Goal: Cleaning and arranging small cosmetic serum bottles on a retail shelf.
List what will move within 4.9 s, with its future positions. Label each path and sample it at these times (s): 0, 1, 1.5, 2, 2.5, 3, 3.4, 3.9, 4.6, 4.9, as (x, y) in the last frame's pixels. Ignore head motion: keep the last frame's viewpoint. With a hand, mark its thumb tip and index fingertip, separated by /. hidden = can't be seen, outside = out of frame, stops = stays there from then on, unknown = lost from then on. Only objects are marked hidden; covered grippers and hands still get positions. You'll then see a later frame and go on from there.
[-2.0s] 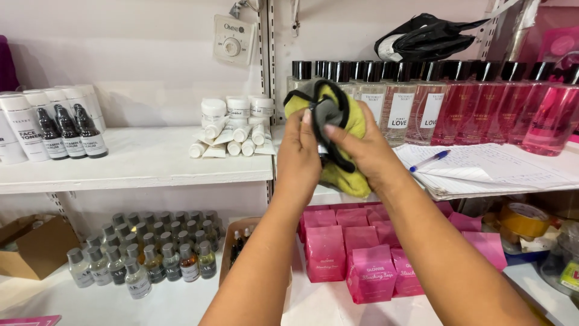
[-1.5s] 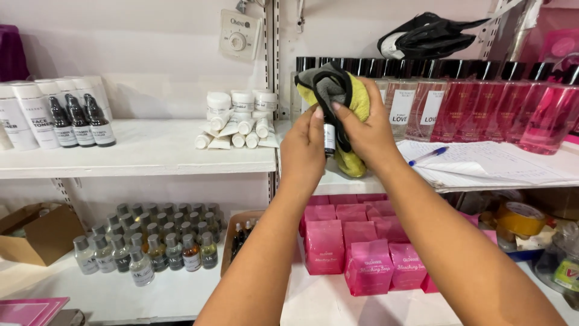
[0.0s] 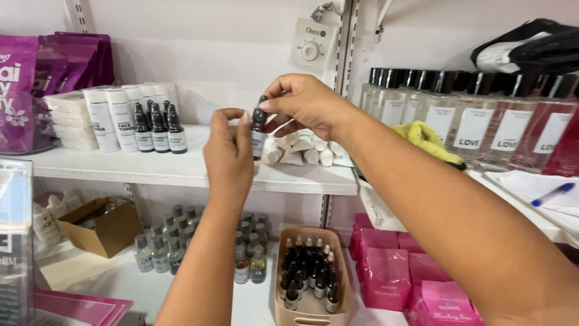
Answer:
dark serum dropper bottle: (259, 131) (193, 130) (193, 128) (198, 126) stops
dark serum dropper bottle: (291, 296) (291, 296) (291, 296) (291, 296) hidden hidden hidden (304, 279) (430, 288) (479, 222)
left hand: (242, 113)/(242, 115) (158, 158)/(164, 146) (162, 157)/(171, 148) (159, 156)/(168, 147) (212, 192)/(195, 172) (294, 262)/(288, 261) (299, 279)/(301, 269) (294, 286)/(298, 270) (453, 296)/(444, 259) (519, 248)/(501, 196)
right hand: (261, 104)/(265, 102) (191, 110)/(194, 107) (191, 110)/(194, 107) (207, 134)/(208, 117) (230, 206)/(223, 188) (328, 263)/(309, 244) (325, 276)/(320, 265) (308, 281)/(307, 271) (463, 276)/(458, 266) (534, 187)/(512, 180)

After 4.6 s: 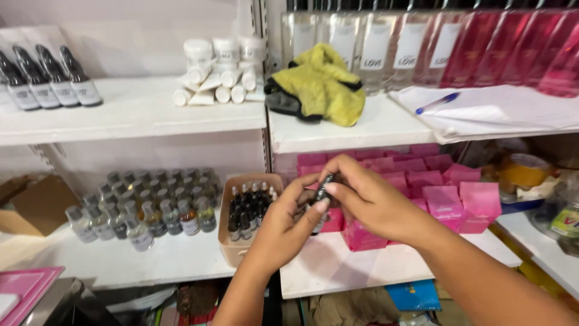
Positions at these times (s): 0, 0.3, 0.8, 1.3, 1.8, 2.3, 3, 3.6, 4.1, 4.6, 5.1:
yellow and grey cleaning cloth: (317, 86) (317, 86) (323, 92) (343, 58) (336, 58) (313, 73) (299, 98) (315, 95) (337, 75) (351, 57) (354, 50)
dark serum dropper bottle: (320, 205) (343, 135) (273, 63) hidden hidden hidden hidden hidden hidden (332, 102) (335, 92)
left hand: (323, 204)/(322, 177) (343, 150)/(341, 111) (277, 57)/(272, 54) (325, 46)/(323, 55) (314, 33)/(325, 47) (272, 46)/(288, 44) (261, 64)/(285, 58) (286, 55)/(302, 63) (307, 72)/(321, 68) (320, 75)/(304, 56) (327, 71)/(298, 50)
right hand: (328, 186)/(325, 179) (361, 98)/(349, 95) (316, 86)/(322, 57) (352, 27)/(358, 8) (344, 36)/(349, 10) (309, 61)/(332, 19) (304, 109)/(301, 49) (310, 108)/(315, 57) (331, 65)/(347, 26) (345, 55)/(361, 19) (349, 42)/(371, 12)

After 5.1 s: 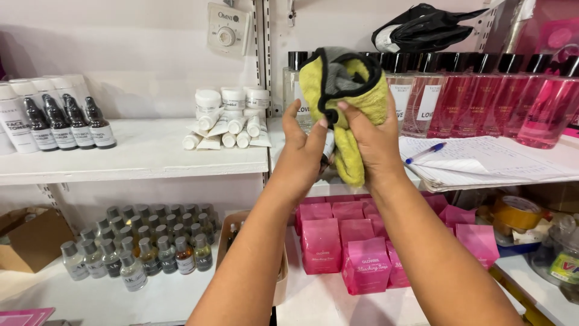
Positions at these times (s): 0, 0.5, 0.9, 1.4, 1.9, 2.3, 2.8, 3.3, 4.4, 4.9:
yellow and grey cleaning cloth: (346, 101) (317, 132) (337, 131) stops
dark serum dropper bottle: (328, 141) (255, 122) (231, 121) (129, 99) (104, 102) (90, 108) (65, 101) (72, 99) hidden hidden
left hand: (322, 122)/(297, 102) (227, 108)/(244, 117) (209, 121)/(217, 118) (60, 124)/(52, 107) (49, 152)/(19, 132) (45, 151)/(32, 134) (51, 149)/(43, 137) (58, 149)/(52, 135) (103, 235)/(85, 196) (223, 281)/(229, 272)
right hand: (340, 103)/(358, 78) (302, 138)/(316, 119) (251, 84)/(247, 90) (122, 72)/(128, 72) (98, 80)/(102, 81) (80, 84)/(83, 87) (57, 84)/(62, 88) (62, 84)/(66, 86) (126, 243)/(91, 235) (264, 269)/(258, 258)

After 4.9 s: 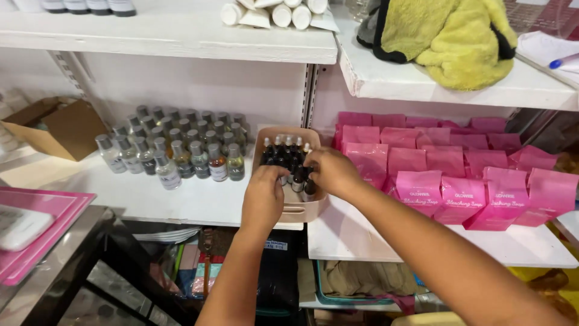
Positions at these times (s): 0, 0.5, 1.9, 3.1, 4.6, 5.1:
yellow and grey cleaning cloth: (439, 36) (439, 36) (400, 41) outside (422, 23) (475, 3)
dark serum dropper bottle: (309, 188) (308, 188) (348, 11) (414, 31) hidden (435, 50)
left hand: (277, 180)/(283, 173) (282, 186)/(289, 177) outside outside outside (441, 1)/(442, 15)
right hand: (312, 178)/(307, 167) (311, 185)/(313, 177) (408, 40)/outside outside (426, 23)/outside outside

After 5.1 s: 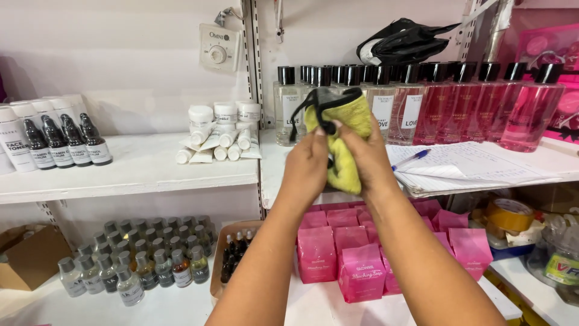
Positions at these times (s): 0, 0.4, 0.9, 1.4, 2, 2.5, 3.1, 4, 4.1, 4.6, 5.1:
yellow and grey cleaning cloth: (338, 131) (332, 131) (322, 123) (290, 154) (308, 145) stops
dark serum dropper bottle: (329, 156) (325, 152) (314, 132) (218, 125) (159, 112) (85, 81) (82, 105) (57, 109) (57, 112) (61, 113) hidden
left hand: (317, 132)/(326, 135) (312, 135)/(312, 132) (312, 135)/(306, 130) (197, 111)/(212, 119) (134, 104)/(153, 105) (62, 149)/outside (88, 159)/outside (90, 160)/outside (90, 160)/outside (91, 160)/outside (83, 156)/outside
right hand: (335, 124)/(345, 108) (326, 125)/(343, 103) (330, 123)/(334, 99) (276, 163)/(280, 130) (160, 82)/(167, 82) (80, 60)/(82, 56) (77, 84)/(73, 85) (53, 95)/(50, 91) (49, 102)/(47, 97) (51, 108)/(47, 104) (75, 73)/(63, 77)

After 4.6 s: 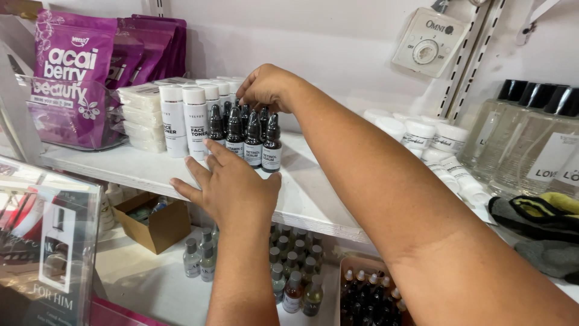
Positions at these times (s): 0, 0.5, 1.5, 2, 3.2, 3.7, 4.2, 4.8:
yellow and grey cleaning cloth: (538, 228) (538, 228) (538, 228) (538, 228) (538, 228) (538, 228) (538, 228) outside
left hand: (276, 178)/(202, 143) (273, 173)/(192, 137) outside/(351, 323) outside outside outside outside outside
right hand: (240, 104)/(237, 99) (284, 71)/(270, 74) outside outside outside outside outside outside

